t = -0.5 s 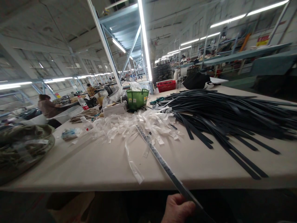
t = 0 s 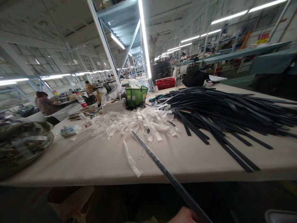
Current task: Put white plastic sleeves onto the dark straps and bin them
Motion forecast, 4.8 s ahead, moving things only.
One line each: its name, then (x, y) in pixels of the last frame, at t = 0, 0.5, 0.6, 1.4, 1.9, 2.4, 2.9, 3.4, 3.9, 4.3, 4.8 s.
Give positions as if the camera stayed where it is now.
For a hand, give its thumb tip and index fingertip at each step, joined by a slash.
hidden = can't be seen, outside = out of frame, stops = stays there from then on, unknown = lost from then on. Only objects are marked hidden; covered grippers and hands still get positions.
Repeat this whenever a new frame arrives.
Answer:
dark strap: (184, 189) (196, 203) (204, 212) (163, 187) (161, 185) (172, 168) (175, 174) (182, 177) (184, 179) (189, 183) outside
white plastic sleeve: (160, 158) (170, 174) (175, 178) (165, 191) (170, 196) (175, 194) hidden hidden hidden (208, 213) outside

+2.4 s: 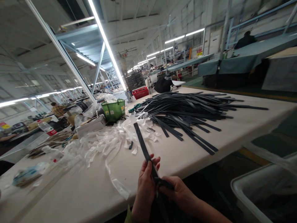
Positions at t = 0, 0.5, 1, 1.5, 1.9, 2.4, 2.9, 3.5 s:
dark strap: (155, 177) (158, 181) (164, 182) (165, 183) (171, 186) (199, 222) (192, 222) (216, 195)
white plastic sleeve: (161, 203) hidden hidden hidden (189, 208) outside outside (212, 212)
left hand: (149, 159)/(151, 155) (144, 152)/(145, 150) (157, 166)/(158, 162) (148, 165)/(149, 157) (160, 170)/(162, 167) (182, 187)/(184, 189) (187, 190)/(185, 179) (211, 213)/(210, 207)
right hand: (159, 188)/(161, 194) (164, 198)/(166, 203) (169, 194)/(170, 200) (172, 197)/(170, 199) (178, 183)/(174, 184) (181, 165)/(175, 165) (179, 164)/(175, 164) (239, 162)/(227, 161)

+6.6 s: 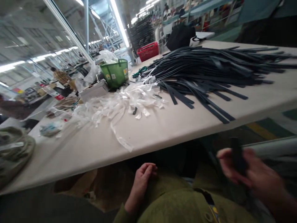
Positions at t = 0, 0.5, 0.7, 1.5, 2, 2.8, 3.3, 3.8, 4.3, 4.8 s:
dark strap: hidden (162, 165) (162, 166) (162, 152) (156, 148) (151, 154) (171, 155) (182, 163) (178, 160) (179, 157)
white plastic sleeve: (113, 126) (113, 126) (113, 126) (118, 129) (119, 131) (124, 132) (126, 132) (129, 134) (129, 135) (137, 139)
left hand: (152, 164)/(155, 167) (154, 162)/(158, 158) (155, 165)/(157, 162) (136, 155)/(135, 150) (136, 160)/(138, 163) (143, 156)/(147, 151) (151, 151)/(153, 150) (157, 147)/(157, 149) (161, 150)/(162, 150) (173, 154)/(175, 154)

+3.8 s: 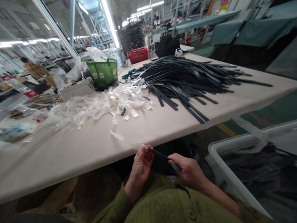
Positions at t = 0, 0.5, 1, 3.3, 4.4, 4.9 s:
dark strap: (167, 160) (164, 158) (165, 155) (154, 153) (163, 158) (162, 182)
white plastic sleeve: (116, 135) (116, 136) (124, 140) (133, 143) (153, 149) (161, 181)
left hand: (145, 147)/(144, 148) (149, 149)/(150, 150) (159, 153)/(161, 153) (173, 163)/(174, 161) (138, 143)/(142, 139) (144, 130)/(147, 125)
right hand: (170, 162)/(167, 163) (167, 159)/(162, 157) (178, 160)/(170, 152) (177, 162)/(170, 158) unknown

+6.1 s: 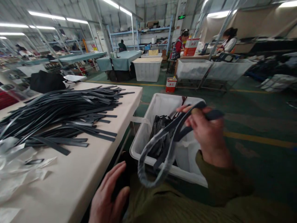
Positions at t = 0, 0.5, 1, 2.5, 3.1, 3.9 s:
dark strap: (144, 170) (164, 152) hidden hidden hidden hidden
white plastic sleeve: (144, 173) (164, 154) hidden hidden hidden hidden
dark strap: hidden hidden hidden (80, 205) outside (87, 208)
white plastic sleeve: hidden hidden hidden outside outside (10, 218)
right hand: (190, 110)/(184, 113) (161, 121)/(161, 119) (148, 144)/(145, 144) (69, 217)/outside outside (91, 211)/(104, 212)

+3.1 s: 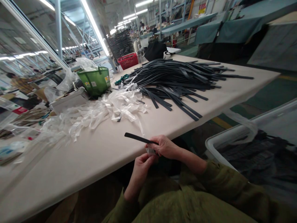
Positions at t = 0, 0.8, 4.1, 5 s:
dark strap: (151, 142) (167, 149) (157, 150) (150, 154)
white plastic sleeve: (137, 123) (140, 121) (144, 144) (165, 166)
left hand: (155, 156)/(157, 157) (151, 134)/(152, 136) (179, 160)/(184, 162) (116, 119)/(117, 115)
right hand: (147, 145)/(146, 149) (171, 153)/(176, 162) unknown

